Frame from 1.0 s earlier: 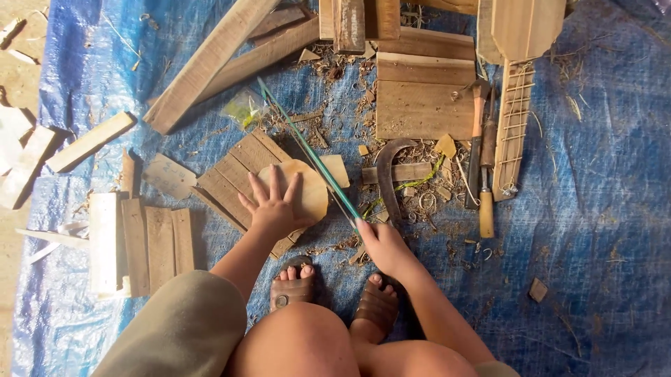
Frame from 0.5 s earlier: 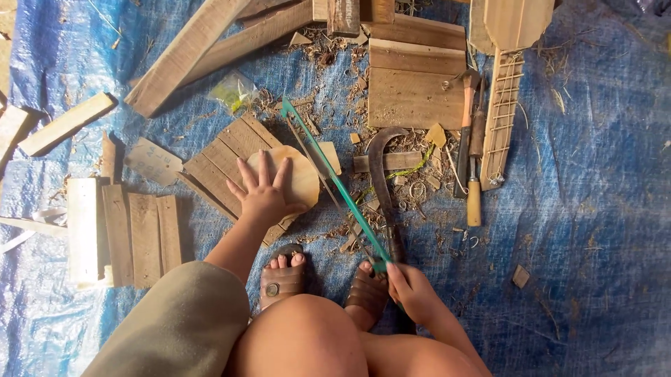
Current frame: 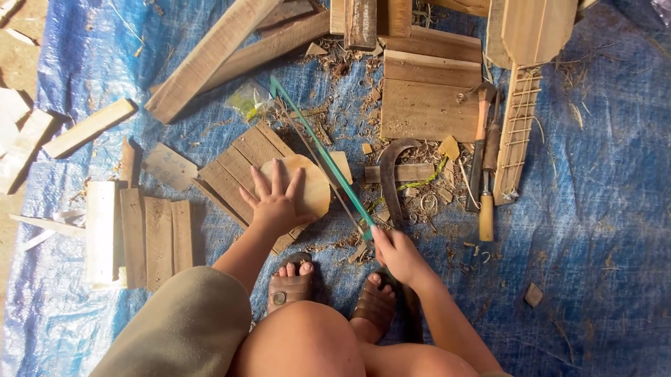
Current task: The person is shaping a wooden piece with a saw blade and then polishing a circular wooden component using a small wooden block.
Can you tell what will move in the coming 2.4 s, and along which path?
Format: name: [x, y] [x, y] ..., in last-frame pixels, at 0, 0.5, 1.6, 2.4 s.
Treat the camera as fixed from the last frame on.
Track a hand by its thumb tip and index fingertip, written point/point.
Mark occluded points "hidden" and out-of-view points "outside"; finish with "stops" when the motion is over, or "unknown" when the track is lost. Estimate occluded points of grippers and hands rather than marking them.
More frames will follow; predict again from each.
green hacksaw: [326, 160] [348, 193] [363, 227] [321, 149]
right hand: [375, 228]/[384, 265] [395, 271]/[397, 301] [418, 315]/[418, 341] [362, 235]/[358, 244]

